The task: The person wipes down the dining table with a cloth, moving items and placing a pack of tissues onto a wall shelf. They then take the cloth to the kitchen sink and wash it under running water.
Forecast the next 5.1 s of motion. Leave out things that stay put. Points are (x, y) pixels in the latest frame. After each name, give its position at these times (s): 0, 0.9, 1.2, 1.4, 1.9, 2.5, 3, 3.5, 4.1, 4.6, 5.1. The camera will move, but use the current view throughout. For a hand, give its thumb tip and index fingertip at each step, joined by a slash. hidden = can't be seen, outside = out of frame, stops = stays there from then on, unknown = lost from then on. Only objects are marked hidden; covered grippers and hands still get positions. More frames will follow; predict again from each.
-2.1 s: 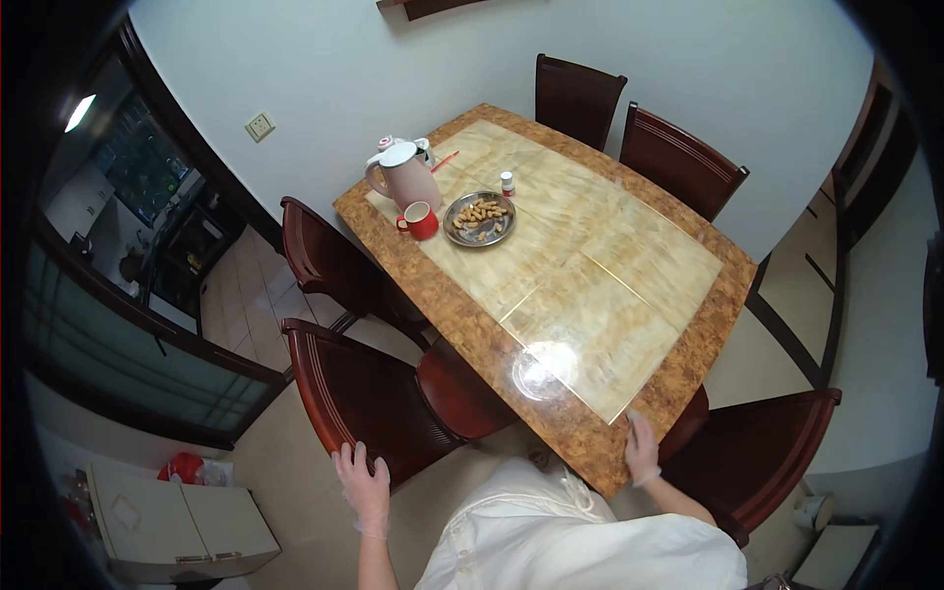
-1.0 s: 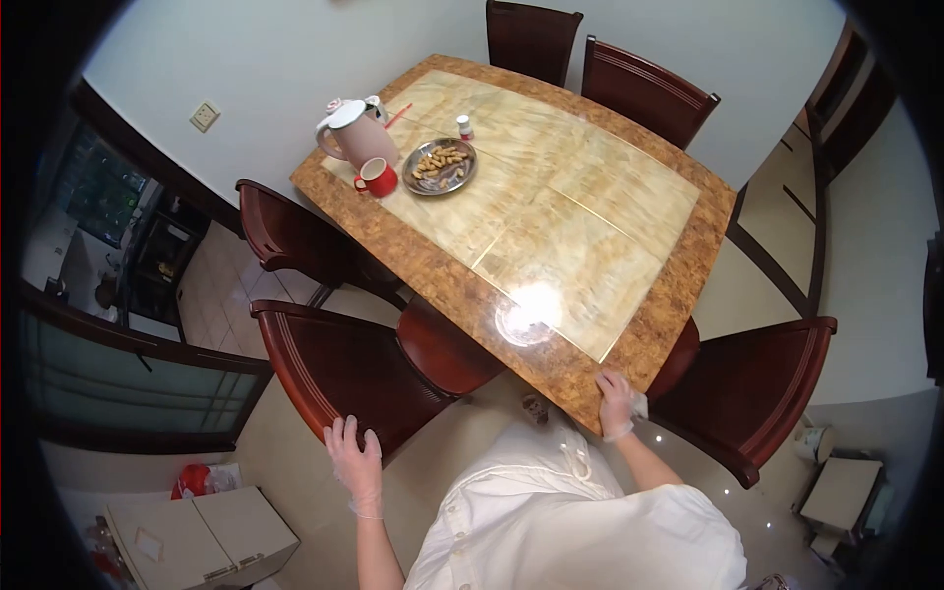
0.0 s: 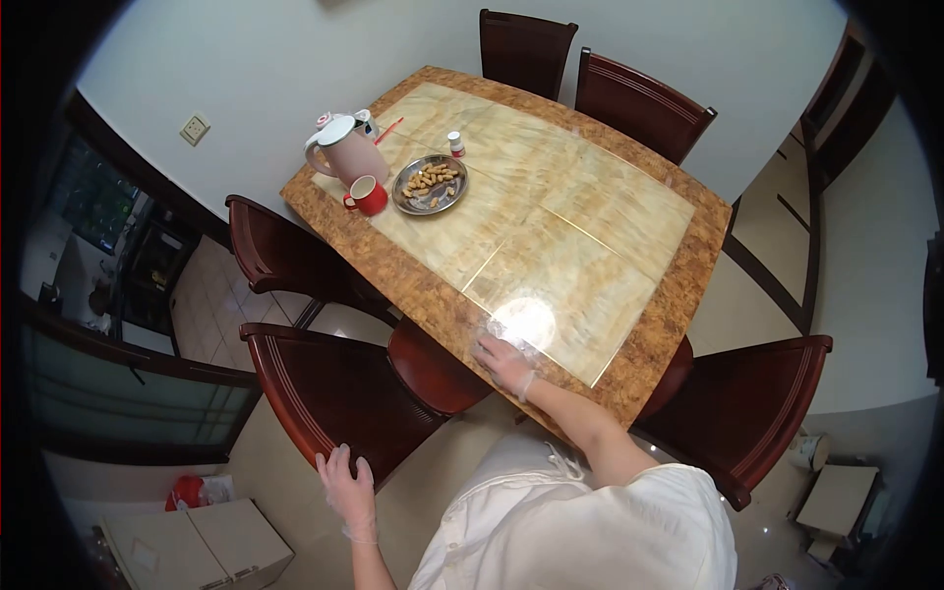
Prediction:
grey cloth: (490, 341) (463, 336) (583, 354) (634, 373) (578, 361) (582, 369) (586, 375) (586, 375) (554, 323) (478, 324) (436, 331)
steel plate of peanuts: (431, 184) (431, 184) (431, 184) (431, 184) (431, 184) (426, 182) (526, 231) (641, 314) stops
left hand: (359, 463)/(345, 450) (359, 462)/(345, 450) (358, 464)/(346, 453) (361, 466)/(347, 455) (363, 467)/(349, 456) (351, 443)/(340, 433) (367, 454)/(359, 444) (372, 471)/(366, 460) (370, 464)/(362, 455) (365, 461)/(358, 452) (357, 463)/(349, 452)
right hand: (490, 363)/(476, 350) (468, 356)/(451, 341) (591, 366)/(590, 346) (628, 395)/(636, 377) (574, 345)/(588, 324) (443, 191)/(449, 189) (556, 249)/(560, 245) (661, 341)/(659, 340) (535, 337)/(550, 314) (487, 332)/(484, 313) (428, 339)/(428, 317)

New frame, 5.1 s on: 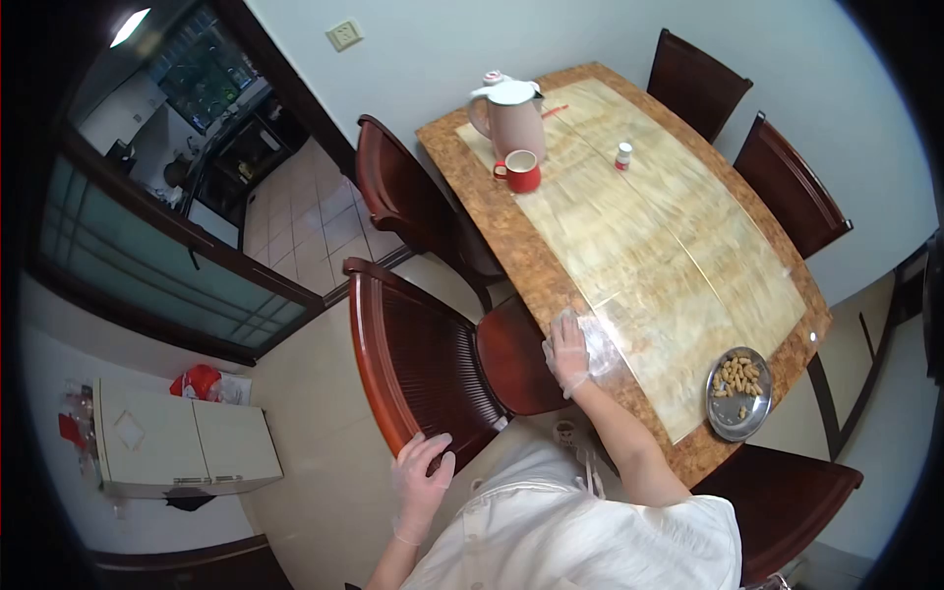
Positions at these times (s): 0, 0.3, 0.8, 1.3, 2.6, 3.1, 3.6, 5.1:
grey cloth: (558, 339) (574, 350) (636, 411) (528, 260) (444, 135) stops
red mug: (521, 171) (521, 171) (521, 171) (521, 171) (521, 171) (521, 171) (555, 187) (668, 345)
left hand: (450, 458)/(445, 444) (373, 504)/(365, 483) (295, 457)/(291, 438) (268, 308)/(270, 291) (352, 155)/(370, 123) stops
right hand: (548, 345)/(556, 323) (564, 364)/(568, 343) (647, 398)/(639, 401) (520, 239)/(523, 243) (430, 137)/(446, 127) (485, 156)/(486, 166) (525, 172)/(522, 184) (473, 127)/(478, 139)

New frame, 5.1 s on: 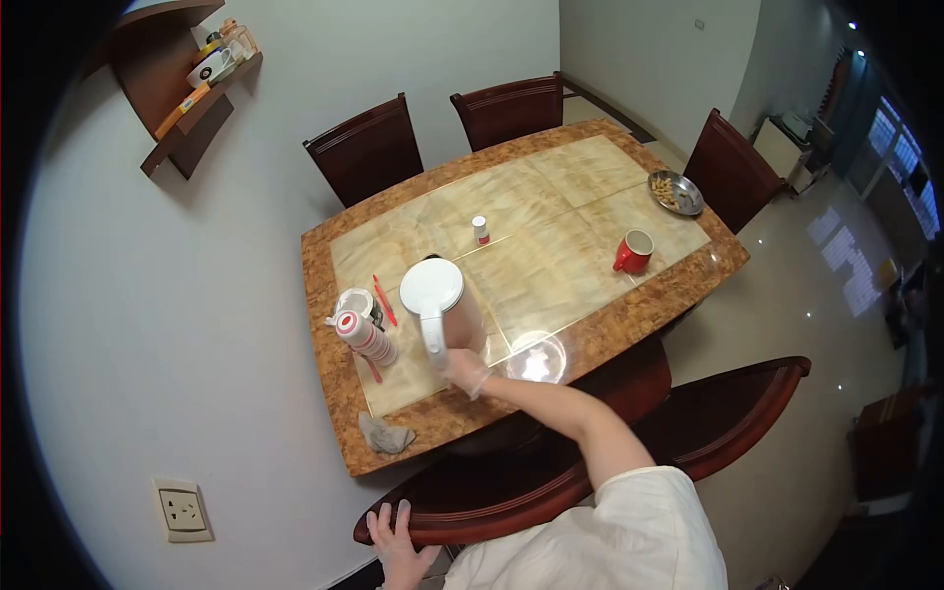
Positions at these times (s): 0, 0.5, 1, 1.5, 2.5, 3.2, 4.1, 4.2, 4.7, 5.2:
grey cloth: (385, 435) (385, 435) (385, 435) (385, 435) (438, 361) (510, 277) (537, 319) stops
pink kettle with white lid: (443, 307) (577, 296) (620, 259) stops
right hand: (430, 369)/(442, 370) (576, 347)/(575, 347) (608, 299)/(609, 301) (403, 452)/(383, 434) (451, 366)/(438, 361) (504, 287)/(506, 277) (515, 283)/(517, 280) stops

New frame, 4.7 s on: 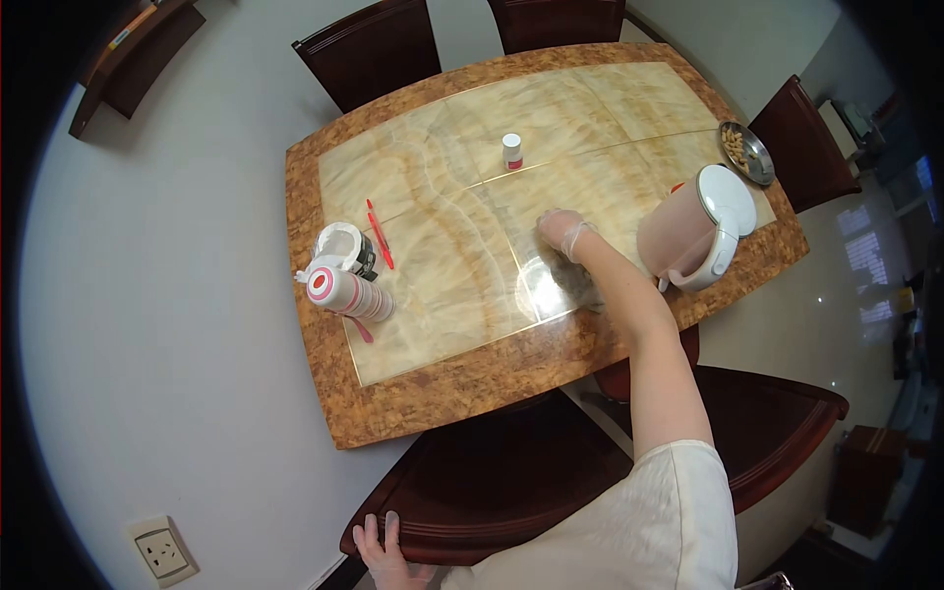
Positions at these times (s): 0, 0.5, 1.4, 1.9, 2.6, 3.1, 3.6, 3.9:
grey cloth: (574, 280) (574, 280) (574, 280) (582, 245) (575, 249) (552, 337) (310, 415) (319, 433)
right hand: (550, 230)/(547, 228) (551, 227)/(556, 225) (547, 230)/(553, 229) (580, 258)/(585, 241) (550, 262)/(550, 252) (549, 339)/(545, 323) (332, 443)/(322, 417) (335, 436)/(330, 426)

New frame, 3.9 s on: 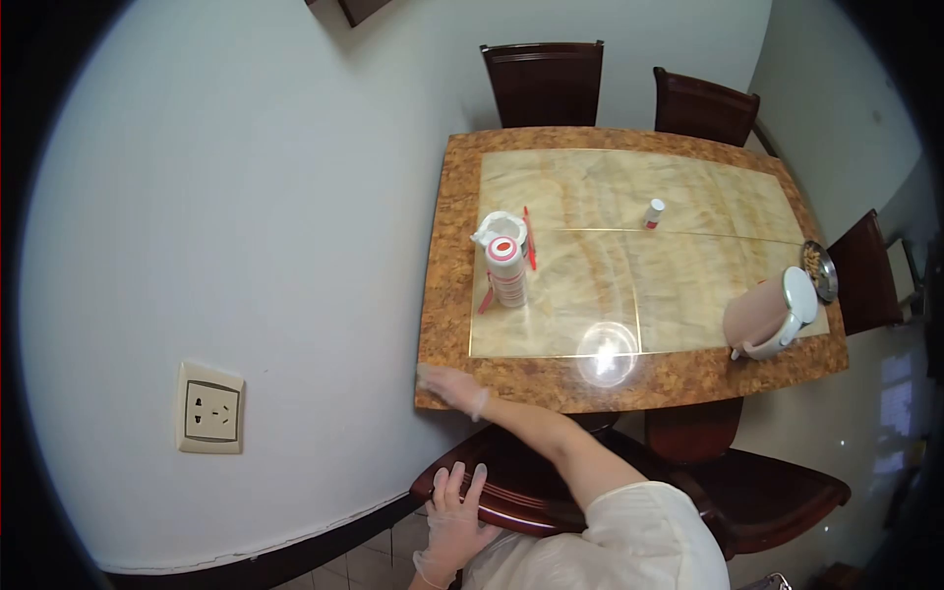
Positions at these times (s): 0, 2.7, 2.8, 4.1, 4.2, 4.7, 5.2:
grey cloth: (429, 376) (501, 365) stops
pack of tissues: (501, 230) hidden outside outside stops
pink and white thermos bottle: (506, 271) (506, 271) (506, 271) (526, 259) (574, 260) (732, 307) (727, 308)

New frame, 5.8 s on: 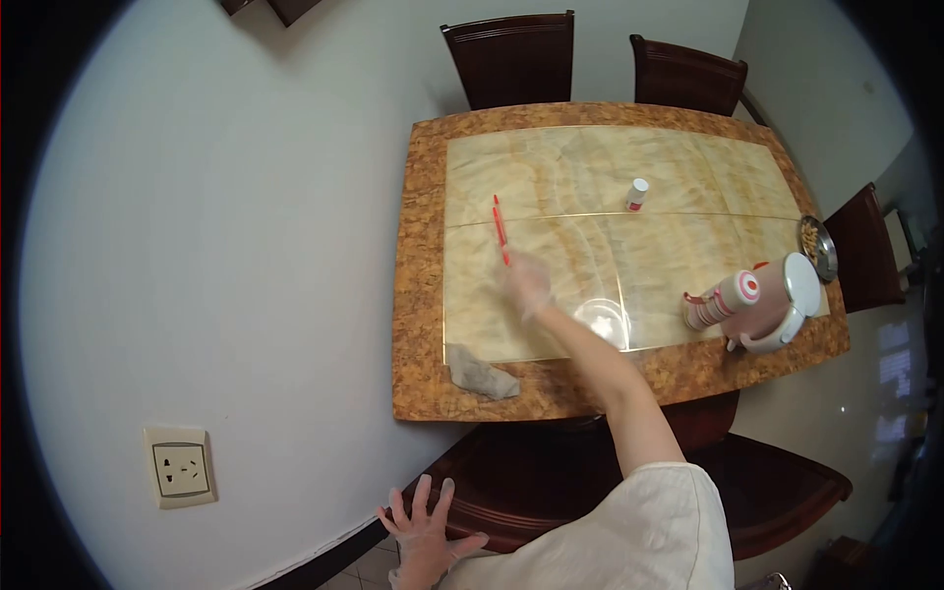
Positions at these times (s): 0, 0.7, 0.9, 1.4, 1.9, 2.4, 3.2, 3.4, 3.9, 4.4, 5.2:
grey cloth: (479, 375) (479, 375) (479, 375) (465, 366) (645, 271) (451, 322) (454, 310) (467, 262) (566, 309) (480, 351) (468, 433)
red pens: (500, 230) (516, 273) (473, 407) (420, 521) (440, 514) (445, 507) (444, 499) (441, 498) (442, 504) (442, 504) (408, 564)
left hand: (488, 538)/(449, 492) (482, 533)/(445, 492) (449, 512)/(415, 475) (396, 516)/(402, 518) (426, 513)/(424, 506) (442, 505)/(437, 498) (450, 496)/(444, 488) (451, 495)/(444, 489) (443, 503)/(438, 494) (443, 502)/(438, 496) (409, 567)/(400, 561)
right hand: (492, 281)/(503, 267) (508, 281)/(514, 287) (472, 418)/(470, 414) (467, 399)/(460, 374) (622, 275)/(629, 260) (464, 316)/(452, 308) (457, 304)/(450, 302) (453, 285)/(447, 271) (565, 337)/(557, 326) (480, 381)/(471, 365) (436, 445)/(414, 444)

